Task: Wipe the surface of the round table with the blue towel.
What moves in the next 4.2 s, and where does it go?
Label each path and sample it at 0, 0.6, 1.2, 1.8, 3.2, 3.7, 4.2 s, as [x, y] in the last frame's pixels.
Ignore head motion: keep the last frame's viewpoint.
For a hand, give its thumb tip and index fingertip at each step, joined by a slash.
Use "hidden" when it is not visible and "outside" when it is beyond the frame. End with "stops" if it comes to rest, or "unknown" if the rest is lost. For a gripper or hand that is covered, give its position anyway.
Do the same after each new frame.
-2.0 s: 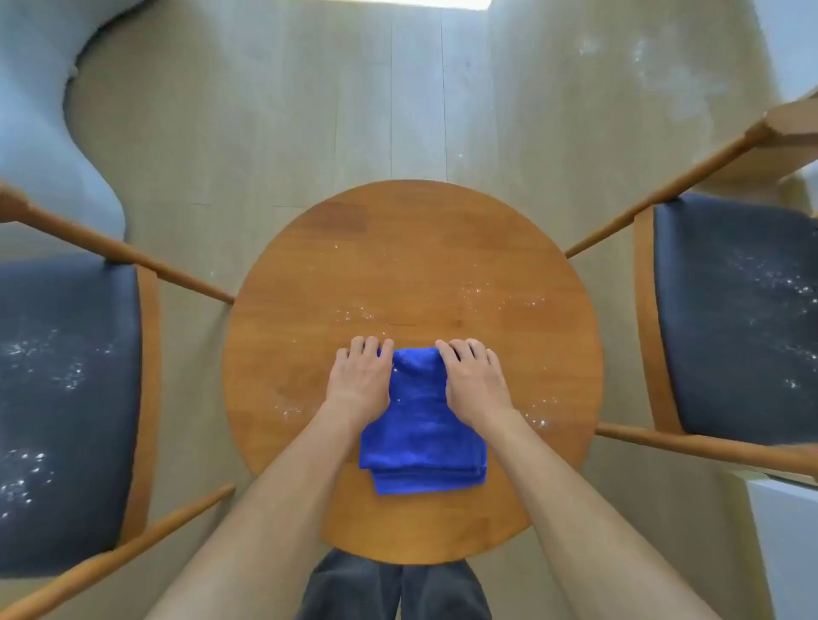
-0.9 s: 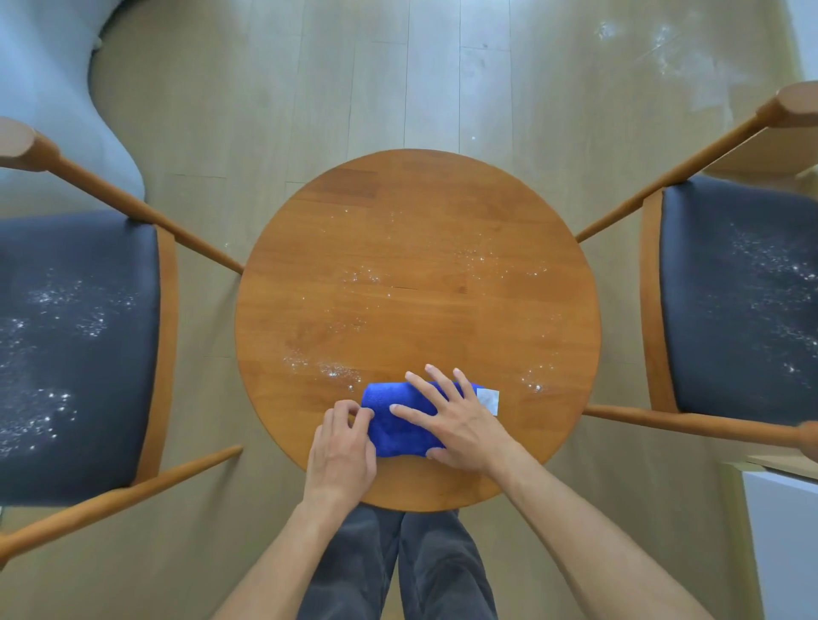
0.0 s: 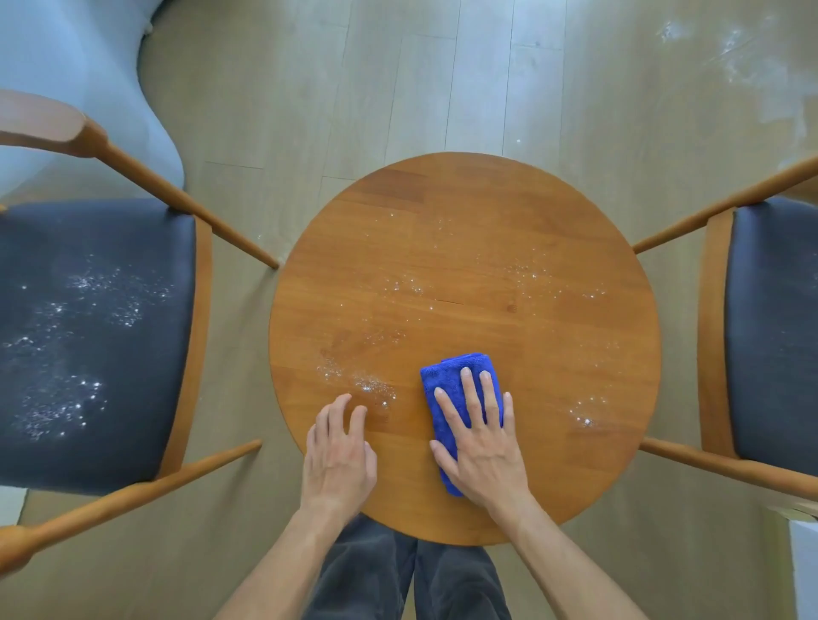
blue towel: [465, 419] [419, 450] [401, 300] [444, 289] [578, 312] [408, 321] [527, 304]
left hand: [361, 457]/[358, 422] [331, 426]/[297, 378] [317, 398]/[288, 365] [332, 406]/[310, 368] [377, 356]/[352, 320] stops
right hand: [437, 437]/[446, 386] [391, 481]/[377, 432] [373, 310]/[373, 275] [422, 303]/[424, 266] [544, 312]/[576, 284] [384, 331]/[384, 296] [518, 320]/[511, 287]

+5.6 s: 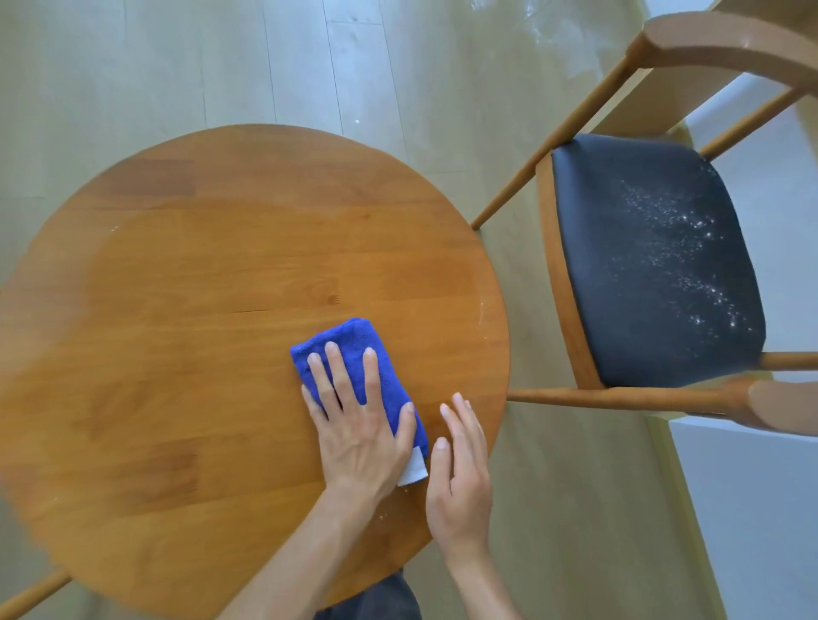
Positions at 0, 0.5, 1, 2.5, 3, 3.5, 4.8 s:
blue towel: [362, 403] [457, 313] [172, 316] outside [195, 339] [119, 540] [215, 450]
left hand: [402, 404]/[364, 358] [479, 333]/[487, 284] [201, 321]/[184, 274] [31, 343]/[0, 312] [230, 341]/[217, 291] [163, 515]/[120, 476] [108, 475]/[99, 420]
right hand: [448, 438]/[446, 402] [447, 431]/[440, 403] [349, 370]/[346, 339] [259, 320]/[286, 277] [279, 318]/[283, 282] [271, 325]/[281, 282] [165, 506]/[189, 433]

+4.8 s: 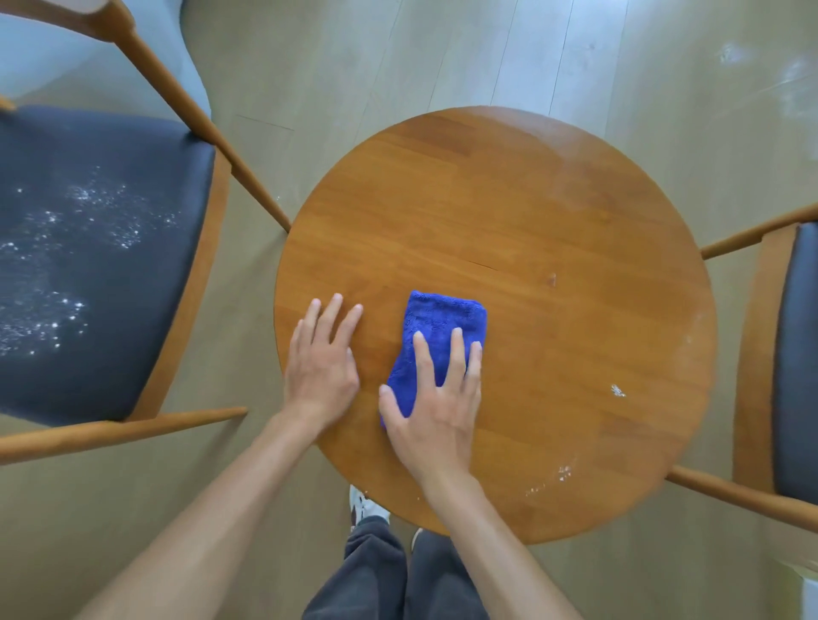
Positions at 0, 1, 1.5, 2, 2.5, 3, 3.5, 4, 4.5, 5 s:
blue towel: [435, 362] [444, 456] [450, 445] [635, 407] [542, 423] [699, 333] [569, 345] [520, 259] [651, 287] [521, 136]
left hand: [346, 345]/[354, 302] [371, 360]/[367, 314] [400, 367]/[393, 321] [477, 377]/[455, 319] [476, 378]/[453, 324] [487, 373]/[452, 330] [471, 347]/[434, 294] [467, 345]/[425, 283] [482, 279]/[448, 207] [484, 276]/[451, 202]
right hand: [387, 387]/[419, 340] [427, 480]/[423, 432] [410, 455]/[432, 412] [599, 418]/[620, 380] [530, 449]/[522, 407] [654, 317]/[699, 295] [560, 375]/[546, 334] [478, 262]/[502, 233] [623, 295]/[651, 264] [487, 131]/[514, 99]

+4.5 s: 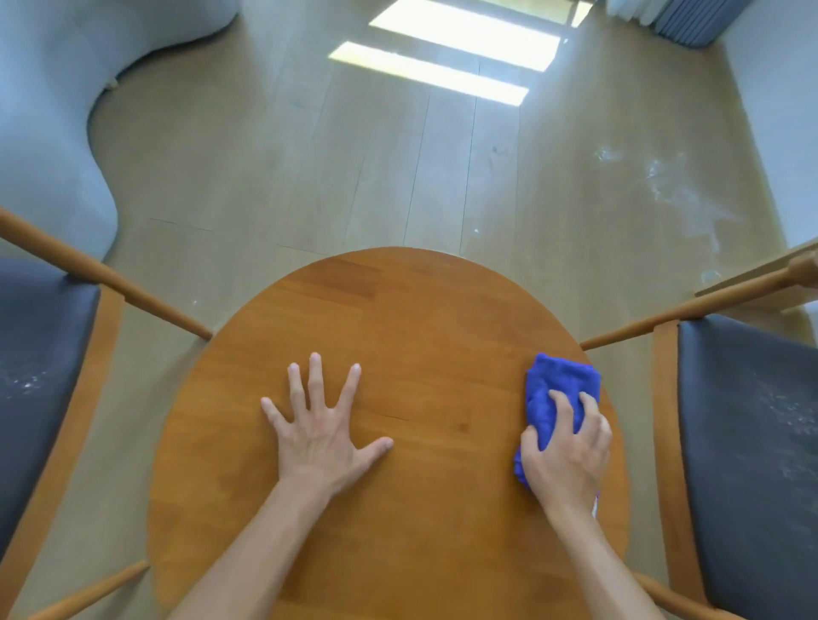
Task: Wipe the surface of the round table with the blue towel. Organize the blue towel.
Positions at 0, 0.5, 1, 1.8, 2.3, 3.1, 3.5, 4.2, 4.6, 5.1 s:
blue towel: [559, 424] [421, 279] [464, 322] [426, 418] [378, 498] [450, 488] hidden hidden hidden hidden
left hand: [392, 436]/[351, 360] [395, 430]/[353, 358] [397, 430]/[352, 359] [377, 439]/[351, 363] [322, 471]/[316, 431] [350, 323]/[375, 355] unknown
right hand: [535, 433]/[556, 400] [388, 277]/[411, 244] [446, 336]/[446, 304] [393, 429]/[406, 389] [396, 495]/[379, 453] [509, 516]/[477, 392] unknown

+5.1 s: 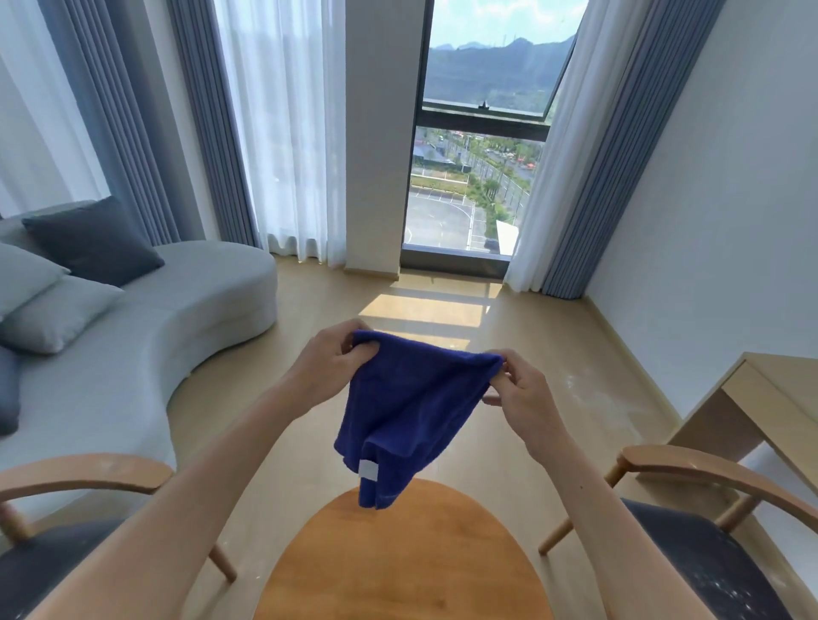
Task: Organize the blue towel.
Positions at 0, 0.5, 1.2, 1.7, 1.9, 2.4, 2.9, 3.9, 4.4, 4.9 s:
blue towel: [406, 407] [346, 433] [359, 400] [379, 419] [375, 426] [396, 442] [396, 449] [405, 454] [400, 457] [423, 464]
left hand: [372, 340]/[383, 349] [377, 289]/[378, 304] [283, 284]/[287, 300] [256, 322]/[272, 330] [251, 342]/[272, 344] [252, 361]/[272, 366] [257, 359]/[282, 369] [309, 373]/[333, 370] [417, 376]/[417, 354] [428, 389]/[434, 382]
right hand: [491, 369]/[474, 364] [387, 443]/[390, 411] [450, 374]/[444, 387] [485, 375]/[488, 393] [493, 366]/[488, 378] [512, 374]/[503, 381] [507, 392]/[493, 396] [478, 382]/[473, 384] [429, 388]/[425, 359] [439, 390]/[438, 382]

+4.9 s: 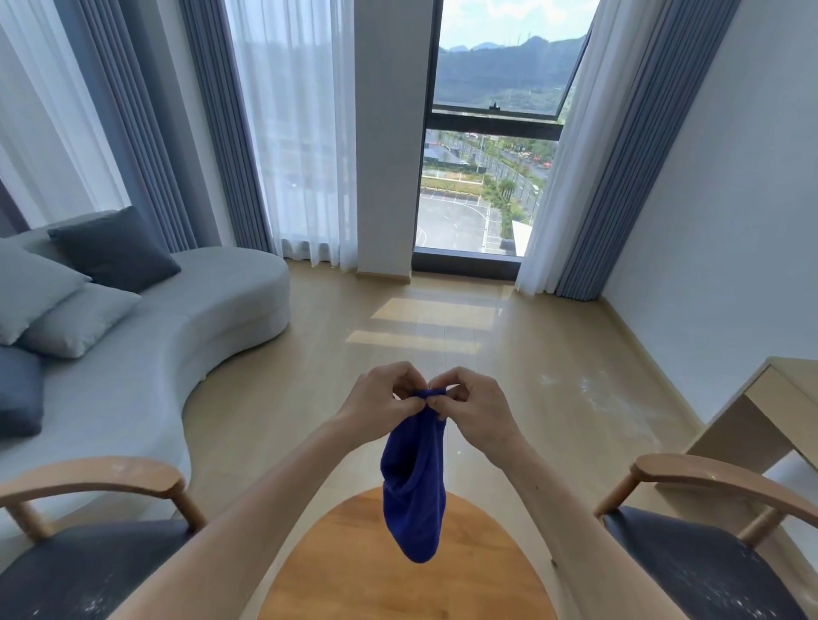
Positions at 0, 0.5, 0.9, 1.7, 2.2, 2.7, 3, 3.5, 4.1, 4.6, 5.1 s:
blue towel: [414, 476] [423, 456] [411, 453] [409, 475] [416, 426] [409, 441] [399, 454] [413, 434] [413, 456] [416, 426] [416, 428]
left hand: [420, 399]/[427, 392] [360, 416]/[370, 410] [368, 383]/[378, 384] [349, 386]/[364, 382] [375, 396]/[381, 372] [363, 356]/[365, 358] [361, 359]/[352, 357] [368, 376]/[365, 366] [360, 397]/[370, 368] [363, 367]/[360, 362] [362, 430]/[381, 366]
right hand: [432, 400]/[430, 391] [475, 392]/[471, 385] [466, 408]/[456, 398] [476, 403]/[465, 401] [485, 391]/[473, 380] [472, 363]/[468, 367] [444, 411]/[458, 377] [465, 381]/[465, 366] [471, 401]/[459, 381] [478, 373]/[480, 366] [475, 426]/[466, 365]

